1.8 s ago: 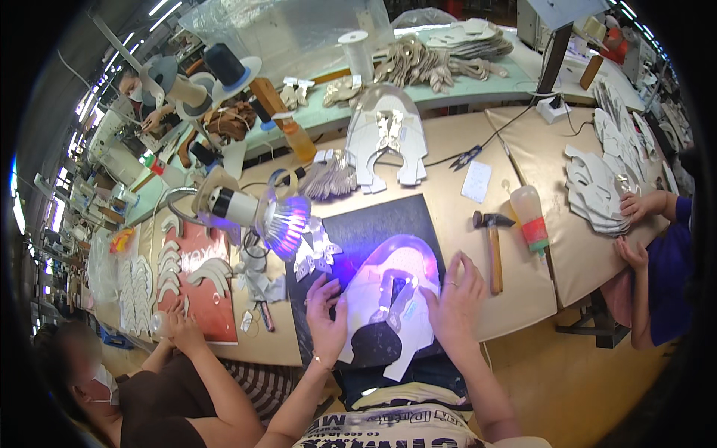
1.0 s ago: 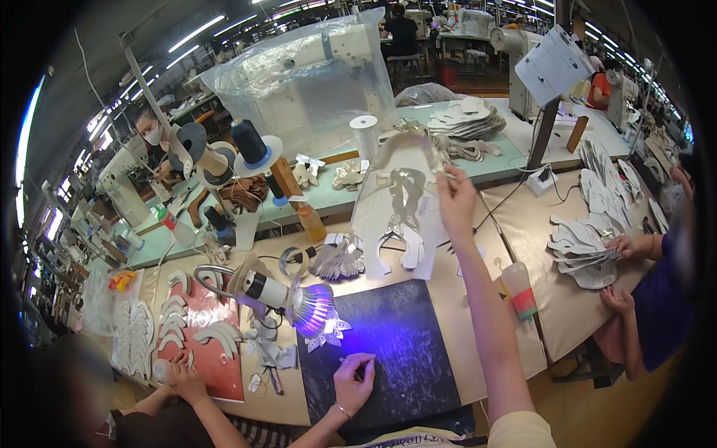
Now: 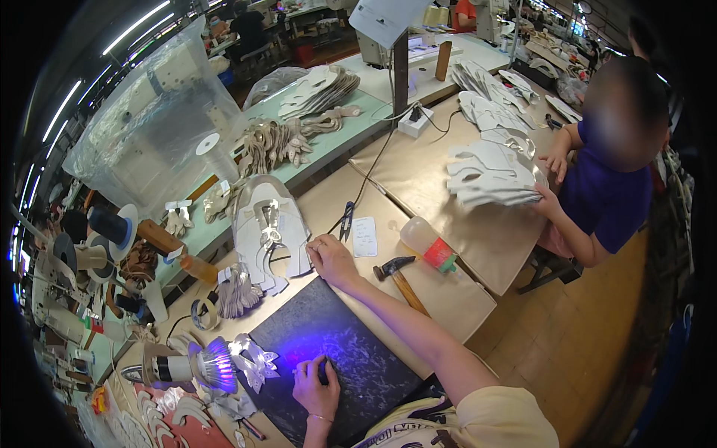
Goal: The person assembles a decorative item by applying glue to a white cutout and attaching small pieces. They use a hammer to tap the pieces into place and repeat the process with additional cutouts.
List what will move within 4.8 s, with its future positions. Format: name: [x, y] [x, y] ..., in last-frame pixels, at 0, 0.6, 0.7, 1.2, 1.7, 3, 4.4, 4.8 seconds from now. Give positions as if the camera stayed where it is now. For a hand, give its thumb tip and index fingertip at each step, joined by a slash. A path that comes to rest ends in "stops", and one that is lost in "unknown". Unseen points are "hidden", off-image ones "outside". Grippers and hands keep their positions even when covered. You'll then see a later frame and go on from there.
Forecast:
stack of white shoe uppers: [493, 174] [493, 174] [493, 174] [477, 217] [467, 147] [354, 250] [365, 245] [356, 253]
left hand: [328, 364]/[322, 359] [326, 365]/[321, 359] [325, 366]/[320, 359] [330, 363]/[324, 358] [330, 363]/[324, 358] [264, 352]/[252, 348] [278, 349]/[245, 344] [272, 352]/[256, 346]
right hand: [310, 252]/[310, 247] [495, 263]/[506, 255] [516, 262]/[532, 258] [507, 237]/[523, 232] [540, 139]/[552, 125] [368, 216]/[374, 194] [373, 213]/[380, 191] [369, 218]/[376, 196]

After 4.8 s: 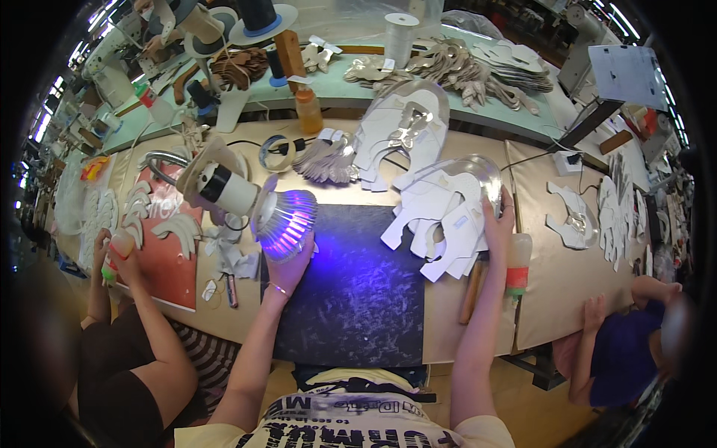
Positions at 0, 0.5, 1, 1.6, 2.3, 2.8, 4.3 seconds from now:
stack of white shoe uppers: [446, 213] [446, 214] [444, 214] [441, 209] [441, 210] [447, 212] [457, 203]
left hand: [311, 235]/[301, 219] [295, 232]/[293, 226] [294, 233]/[290, 225] [284, 233]/[286, 215] [289, 232]/[289, 214] [303, 229]/[298, 207] [320, 237]/[297, 213]
right hand: [486, 198]/[502, 186] [488, 197]/[502, 186] [484, 200]/[500, 187] [479, 199]/[495, 187] [480, 200]/[497, 188] [483, 201]/[502, 189] outside

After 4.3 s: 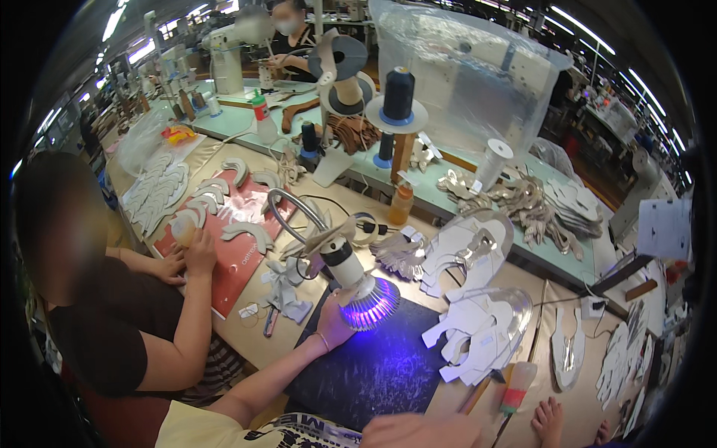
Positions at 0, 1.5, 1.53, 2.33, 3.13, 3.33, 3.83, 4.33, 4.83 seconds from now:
bunch of beige U-shaped cutouts: [329, 241] [331, 249] [331, 250] [334, 245] [330, 246] [331, 246] [330, 239] [325, 240] [306, 223]
left hand: [368, 312]/[357, 285] [363, 309]/[361, 298] [364, 309]/[362, 298] [342, 300]/[342, 286] [354, 304]/[344, 283] [357, 303]/[350, 284] [367, 303]/[355, 272] [367, 312]/[357, 286] [363, 314]/[354, 281]
right hand: outside [353, 230]/[353, 224] [353, 230]/[352, 224] [351, 227]/[353, 220] [349, 232]/[351, 224] [351, 232]/[353, 224] [372, 239]/[373, 232] [347, 228]/[349, 214] [305, 206]/[307, 193]

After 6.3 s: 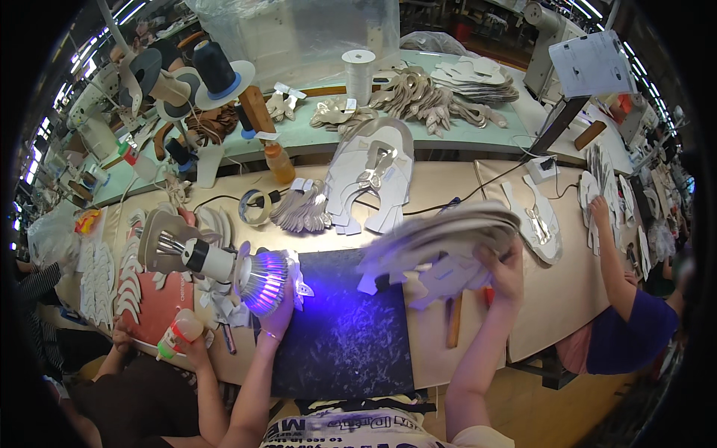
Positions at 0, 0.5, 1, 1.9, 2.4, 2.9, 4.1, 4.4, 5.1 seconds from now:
stack of white shoe uppers: [439, 252] [399, 314] [403, 318] [396, 316] [405, 313] [407, 315] [445, 315] stops
white shoe upper with metallic trim: [536, 222] [536, 222] [536, 222] [536, 222] [536, 222] [536, 222] [529, 214] [542, 199] [420, 298]
left hand: [286, 277]/[279, 265] [287, 277]/[281, 265] [293, 278]/[284, 266] [303, 284]/[279, 262] [380, 322]/[368, 290] [380, 312]/[374, 291] [356, 346]/[361, 328] [361, 346]/[367, 329] [327, 296]/[355, 282]
right hand: [476, 249]/[486, 220] [421, 284]/[425, 260] [447, 293]/[459, 263] [393, 325]/[400, 297] [436, 329]/[445, 304] [426, 331]/[436, 307] [537, 236]/[535, 238] [550, 213]/[550, 212] [488, 291]/[472, 277]

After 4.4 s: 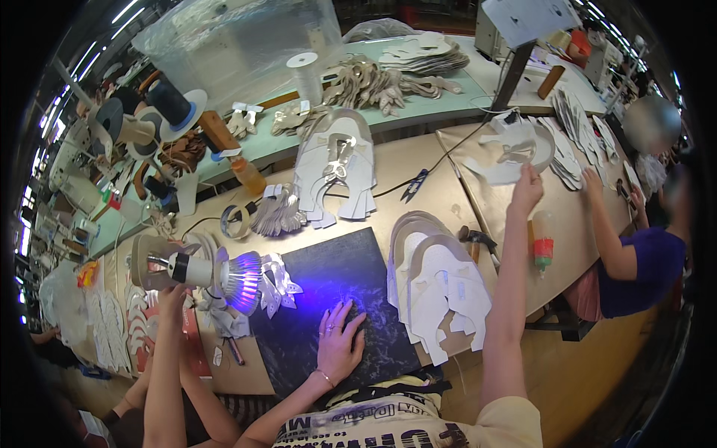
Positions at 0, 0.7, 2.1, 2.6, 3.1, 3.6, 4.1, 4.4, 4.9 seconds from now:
stack of white shoe uppers: [437, 286] [437, 286] [437, 286] [437, 286] [437, 286] [438, 277] [428, 266] stops
white shoe upper with metallic trim: [513, 153] [399, 270] [397, 275] [389, 272] [343, 174] stops
white shoe upper with metallic toe: [448, 293] [448, 293] [448, 293] [448, 293] [448, 293] [454, 283] [472, 295] [378, 332] [371, 332]
left hand: [361, 333]/[363, 315] [309, 287]/[336, 269] [321, 294]/[341, 273] [344, 299]/[346, 280] [365, 338]/[356, 312] [409, 292]/[406, 269] [359, 319]/[356, 301] [295, 325]/[291, 312] [348, 343]/[336, 322]
right hand: [524, 164]/[524, 164] [458, 247]/[439, 236] [451, 248]/[430, 238] [413, 244]/[403, 213] [406, 180]/[410, 152] [454, 246]/[465, 234] [501, 259]/[501, 239] [390, 272]/[392, 242] [282, 267]/[277, 256]

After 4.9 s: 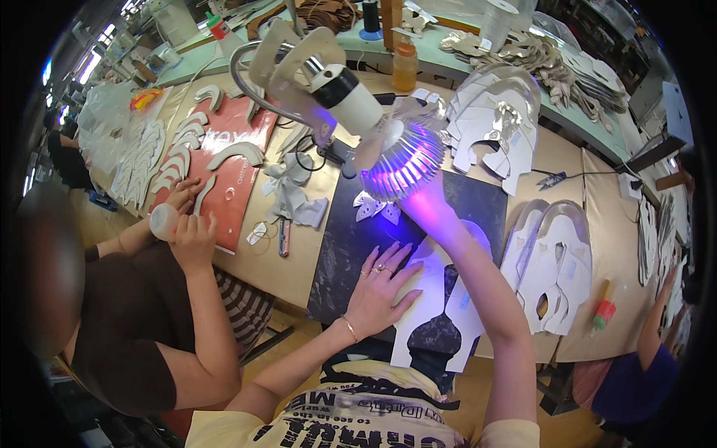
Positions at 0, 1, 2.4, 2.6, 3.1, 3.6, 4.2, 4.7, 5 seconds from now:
white shoe upper with metallic toe: [446, 293] [450, 279] [460, 283] [459, 282] [453, 282] [456, 282] [458, 283] [452, 284] [451, 283]
glittery beige U-shaped trim piece: hidden [442, 332] [404, 293] stops
glue bottle with red label: [606, 306] [606, 306] [527, 259] [525, 257] [507, 255] [505, 291] [527, 279] [505, 250] [502, 258]
left hand: [417, 293]/[419, 264] [438, 345]/[448, 313] [415, 284]/[407, 276] [416, 284]/[408, 276] [405, 285]/[408, 275] [416, 284]/[410, 276] [415, 283]/[410, 272] [414, 283]/[416, 264] [412, 284]/[416, 262]
right hand: [388, 176]/[390, 161] [462, 332]/[465, 318] [501, 248]/[535, 239] [501, 246]/[528, 238] [480, 248]/[510, 237] [470, 290]/[492, 273] [503, 273]/[528, 261] [473, 246]/[502, 231] [472, 254]/[496, 239]

